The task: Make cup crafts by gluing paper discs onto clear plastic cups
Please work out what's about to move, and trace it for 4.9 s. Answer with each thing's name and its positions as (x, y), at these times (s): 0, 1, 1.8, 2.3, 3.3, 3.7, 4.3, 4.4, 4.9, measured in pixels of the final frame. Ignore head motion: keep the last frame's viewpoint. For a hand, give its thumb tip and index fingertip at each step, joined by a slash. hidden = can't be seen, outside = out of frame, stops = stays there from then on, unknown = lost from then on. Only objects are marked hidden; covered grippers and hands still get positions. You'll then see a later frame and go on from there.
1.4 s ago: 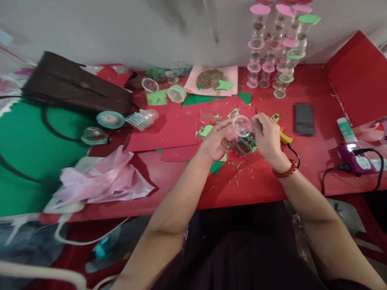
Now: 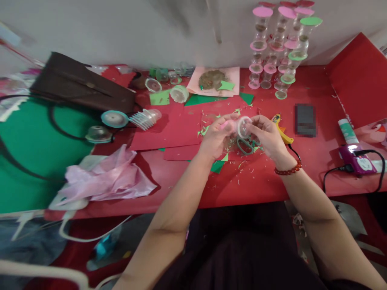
small cup with pink paper disc: (228, 126) hidden (189, 128) stops
left hand: (236, 122)/(236, 117) (199, 125)/(191, 115) (242, 125)/(235, 139) (227, 121)/(229, 116) (244, 129)/(242, 137) (242, 128)/(241, 136) (240, 133)/(242, 137) stops

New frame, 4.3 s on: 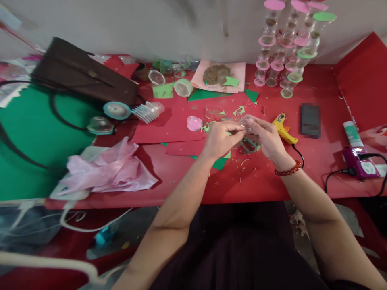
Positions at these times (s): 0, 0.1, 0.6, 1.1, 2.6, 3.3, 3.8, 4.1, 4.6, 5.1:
left hand: (245, 131)/(246, 134) (243, 132)/(246, 136) (244, 130)/(246, 134) (245, 133)/(246, 139) (246, 128)/(248, 128) (232, 116)/(232, 123) (248, 127)/(246, 128) (249, 127)/(243, 134) (245, 125)/(242, 131) (250, 129)/(243, 130)

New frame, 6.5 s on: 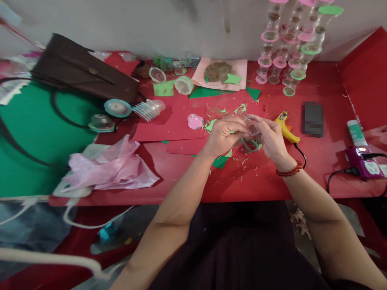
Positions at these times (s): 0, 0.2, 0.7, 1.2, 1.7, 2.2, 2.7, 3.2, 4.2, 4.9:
left hand: (252, 132)/(249, 138) (250, 129)/(248, 137) (246, 123)/(245, 131) (249, 126)/(249, 127) (253, 131)/(256, 135) (253, 133)/(255, 140) (255, 133)/(257, 137) (247, 134)/(251, 140) (237, 121)/(239, 124) (242, 119)/(241, 127)
right hand: (251, 122)/(248, 125) (253, 124)/(249, 125) (253, 121)/(250, 126) (259, 113)/(251, 117) (259, 110)/(249, 125) (257, 113)/(251, 128) (258, 112)/(251, 127) (256, 112)/(251, 129) (262, 109)/(250, 127) (261, 109)/(250, 128)

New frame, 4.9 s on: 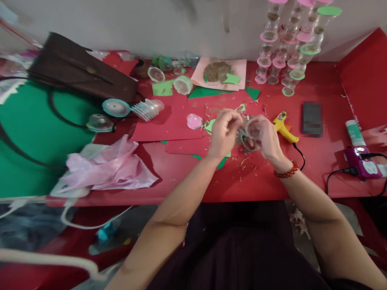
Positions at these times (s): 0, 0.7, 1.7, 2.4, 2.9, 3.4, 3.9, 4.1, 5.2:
clear plastic cup: (253, 129) (256, 130) (256, 129) (258, 130) (258, 130) (257, 128) (259, 128) (261, 128) (253, 122)
left hand: (241, 119)/(240, 127) (258, 137)/(250, 138) (248, 140)/(252, 137) (255, 134)/(255, 140) (256, 135)/(256, 142) (254, 134)/(255, 140) (251, 129)/(248, 134) (237, 117)/(235, 120) (249, 125)/(255, 116)
right hand: (260, 109)/(250, 128) (261, 109)/(252, 130) (262, 112)/(252, 128) (266, 105)/(251, 128) (262, 106)/(251, 127) (259, 108)/(251, 129) (260, 107)/(252, 128) (267, 104)/(255, 128) (247, 119)/(247, 111)

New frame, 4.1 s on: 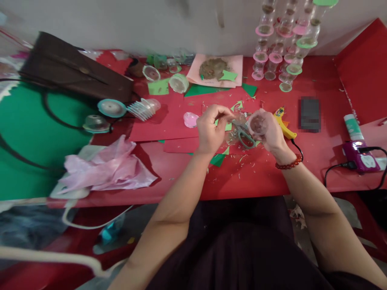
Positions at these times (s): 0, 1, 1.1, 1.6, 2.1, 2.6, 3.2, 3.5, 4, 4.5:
clear plastic cup: (258, 124) (249, 118) (250, 123) (253, 125) (253, 126) (245, 122) (247, 124) stops
left hand: (233, 114)/(231, 117) (245, 121)/(251, 112) (247, 124)/(253, 117) (252, 127)/(255, 122) (251, 131)/(254, 121) (236, 125)/(244, 116) (246, 124)/(249, 122) (248, 127)/(249, 119) (247, 127)/(247, 117) (247, 130)/(247, 116)
right hand: (263, 99)/(252, 124) (243, 115)/(243, 107) (245, 114)/(246, 111) (251, 110)/(249, 122) (279, 89)/(250, 108) (282, 96)/(262, 116) (249, 117)/(244, 116) (253, 116)/(245, 118) (259, 113)/(255, 115) (249, 117)/(244, 115)

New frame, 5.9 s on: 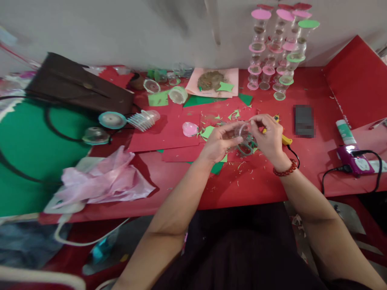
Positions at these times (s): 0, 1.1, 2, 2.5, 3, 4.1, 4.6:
clear plastic cup: (245, 133) (248, 133) (244, 130) (244, 132) (244, 131) (242, 128) (237, 124)
left hand: (245, 139)/(245, 125) (250, 137)/(247, 129) (241, 131)/(242, 122) (241, 132)/(242, 125) (242, 131)/(241, 126) (239, 130)/(239, 123) (232, 124)/(232, 118)
right hand: (253, 122)/(249, 124) (250, 123)/(251, 130) (261, 111)/(264, 127) (247, 124)/(244, 126) (249, 127)/(243, 129) (250, 119)/(249, 124) (261, 111)/(256, 123)

